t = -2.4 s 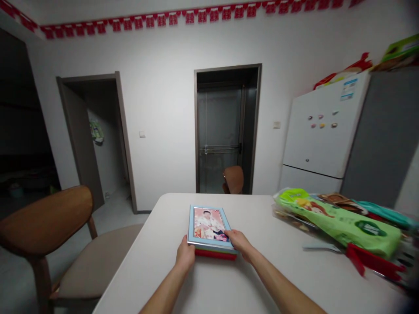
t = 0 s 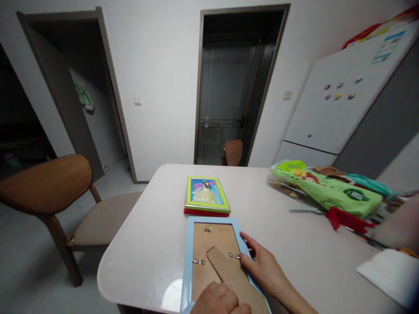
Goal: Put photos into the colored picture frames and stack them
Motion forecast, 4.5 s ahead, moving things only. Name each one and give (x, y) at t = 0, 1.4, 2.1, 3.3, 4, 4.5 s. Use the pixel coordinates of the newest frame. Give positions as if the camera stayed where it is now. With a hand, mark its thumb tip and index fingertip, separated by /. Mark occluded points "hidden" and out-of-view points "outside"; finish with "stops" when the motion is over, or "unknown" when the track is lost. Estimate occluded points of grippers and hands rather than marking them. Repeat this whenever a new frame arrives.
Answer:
light blue picture frame: (217, 264) (214, 262) (214, 261) (256, 266) (233, 261) (228, 257)
brown backing board with stand: (218, 264) (215, 261) (215, 261) hidden (159, 253) (159, 253)
pink portrait photo with cream back: hidden hidden hidden (240, 260) (195, 252) (196, 257)
right hand: (244, 253)/(239, 232) (202, 253)/(197, 251) (220, 270)/(213, 250) (258, 243)/(252, 220) (255, 248)/(252, 235) (224, 251)/(222, 235)

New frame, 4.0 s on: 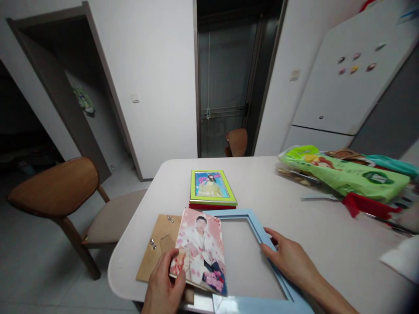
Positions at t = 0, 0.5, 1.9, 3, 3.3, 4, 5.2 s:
light blue picture frame: (241, 256) (235, 254) stops
brown backing board with stand: (165, 250) (165, 250) (165, 250) (168, 252) (183, 253) (234, 251) (235, 252)
pink portrait photo with cream back: (200, 249) (201, 254) (234, 251) (234, 252) (234, 252) hidden hidden
left hand: (181, 268)/(180, 251) (201, 304)/(211, 263) outside/(224, 292) (157, 294)/(162, 267) (176, 288)/(184, 259) (230, 287)/(232, 274) (234, 313)/(226, 286)
right hand: (264, 241)/(260, 227) (231, 246)/(228, 229) (245, 231)/(244, 214) (187, 276)/(172, 257) (198, 280)/(183, 259) (265, 264)/(248, 253) (251, 240)/(249, 244)

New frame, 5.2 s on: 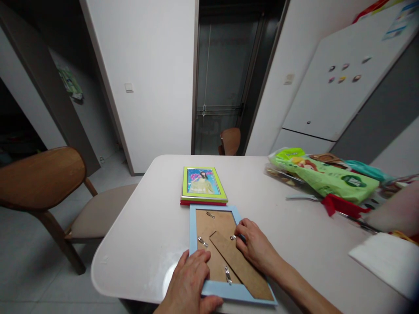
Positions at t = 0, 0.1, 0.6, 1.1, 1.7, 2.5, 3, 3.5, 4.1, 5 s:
light blue picture frame: (223, 249) (224, 250) (224, 253) (220, 248) (218, 249) (219, 249) (224, 252) (242, 246) (288, 231) (277, 225)
lime green picture frame: (203, 183) (203, 183) (203, 183) (203, 183) (203, 183) (203, 183) (203, 183) (203, 183) (203, 183) (198, 197)
brown backing board with stand: (223, 248) (224, 249) (224, 251) (219, 245) (218, 246) (219, 246) (223, 248) (237, 242) hidden hidden
pink portrait photo with cream back: hidden hidden hidden hidden hidden hidden hidden hidden (286, 228) (277, 223)
photo of girl in yellow dress: (203, 182) (203, 182) (203, 182) (203, 182) (203, 182) (203, 182) (203, 182) (203, 182) (203, 182) (198, 196)
left hand: (219, 307)/(212, 281) (218, 308)/(212, 282) (219, 308)/(213, 282) (218, 308)/(212, 283) (218, 310)/(212, 283) (217, 310)/(212, 280) outside/(217, 277) outside/(224, 292) (262, 256)/(257, 229) (197, 209)/(198, 205)
right hand: (239, 237)/(236, 240) (240, 238)/(237, 241) (237, 238)/(238, 242) (226, 277)/(224, 280) (220, 274)/(219, 280) (202, 243)/(203, 252) (210, 212)/(211, 214) (247, 231)/(233, 231) (293, 216)/(292, 211) (204, 221)/(201, 214)

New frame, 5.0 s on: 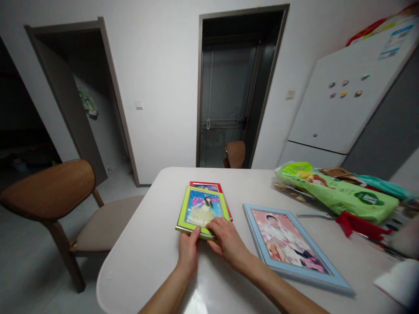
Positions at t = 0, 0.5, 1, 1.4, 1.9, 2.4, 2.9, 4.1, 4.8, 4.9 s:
lime green picture frame: (204, 211) (243, 272) (219, 276) (219, 273) (216, 273) (217, 271) (218, 267) (225, 261) stops
brown backing board with stand: hidden (240, 273) (219, 275) (216, 273) (212, 272) (213, 270) (214, 265) (158, 261) (149, 263) (149, 263)
photo of girl in yellow dress: (204, 210) hidden hidden hidden hidden hidden hidden (224, 258) (222, 255) (219, 254)
left hand: (203, 224)/(204, 220) outside/(263, 311) unknown
right hand: (210, 237)/(208, 229) (275, 254)/(262, 234) (250, 275)/(244, 251) (241, 262)/(233, 259) (216, 262)/(212, 257) (203, 248)/(203, 250) (211, 230)/(209, 227) (252, 265)/(247, 246) (243, 250)/(244, 229) (241, 251)/(244, 229)

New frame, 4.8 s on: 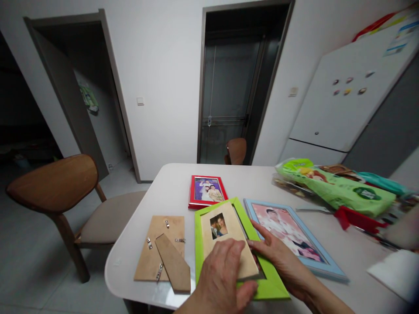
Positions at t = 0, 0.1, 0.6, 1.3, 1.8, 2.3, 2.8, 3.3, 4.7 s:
brown backing board with stand: (162, 249) (162, 249) (162, 249) (162, 249) (162, 249) (162, 249) (165, 244) (170, 242) (225, 240)
photo of girl in yellow dress: (227, 241) (224, 240) (187, 241) (189, 244) (210, 237) (224, 246) (225, 245) (225, 245) hidden
left hand: (254, 291)/(248, 244) (243, 282)/(241, 239) (170, 258)/(167, 236) (193, 281)/(200, 247) (198, 239)/(190, 221) (212, 285)/(214, 257) (159, 289)/(161, 254) (156, 285)/(160, 256) (224, 304)/(215, 275)
right hand: (246, 238)/(246, 220) (244, 239)/(246, 220) (249, 250)/(249, 234) (205, 238)/(201, 229) (228, 232)/(220, 222) (236, 230)/(228, 224) (189, 262)/(189, 241) (187, 275)/(175, 253) (240, 239)/(238, 244)

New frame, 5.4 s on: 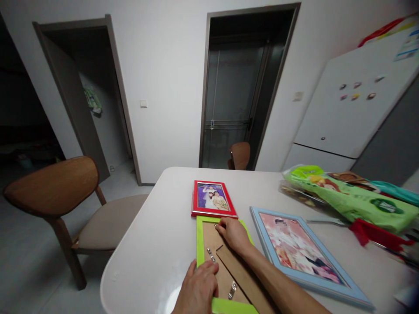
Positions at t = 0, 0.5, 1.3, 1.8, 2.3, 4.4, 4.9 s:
lime green picture frame: (229, 264) (227, 265) (230, 264) (233, 262) (300, 252) (305, 246) (305, 246)
red picture frame with purple photo: (213, 198) (213, 198) (213, 198) (213, 198) (213, 198) (222, 271) (222, 274)
left hand: outside/(220, 296) outside/(221, 297) outside/(220, 300) (232, 310)/(216, 297) outside/(279, 250) (194, 282)/(189, 246) (194, 278)/(191, 249)
right hand: (218, 225)/(219, 229) (215, 232)/(215, 237) (233, 292)/(227, 297) (278, 268)/(265, 257) (317, 250)/(305, 234) unknown

